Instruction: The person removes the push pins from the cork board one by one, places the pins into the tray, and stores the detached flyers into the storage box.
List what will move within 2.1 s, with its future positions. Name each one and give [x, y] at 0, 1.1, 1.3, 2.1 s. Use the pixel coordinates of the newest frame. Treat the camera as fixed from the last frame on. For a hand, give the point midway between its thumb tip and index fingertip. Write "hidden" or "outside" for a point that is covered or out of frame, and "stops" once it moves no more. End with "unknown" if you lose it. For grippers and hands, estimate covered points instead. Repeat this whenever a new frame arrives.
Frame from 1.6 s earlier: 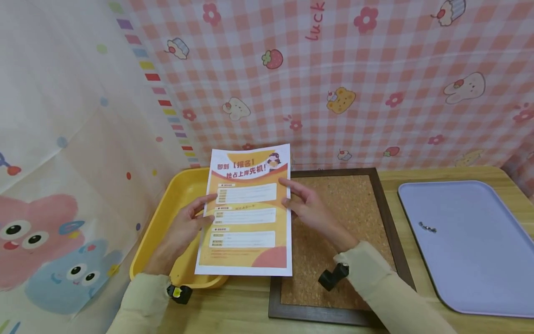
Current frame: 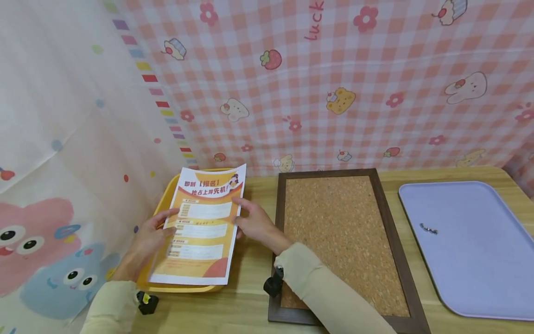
right hand: [232, 205] [220, 218] [219, 219] unknown

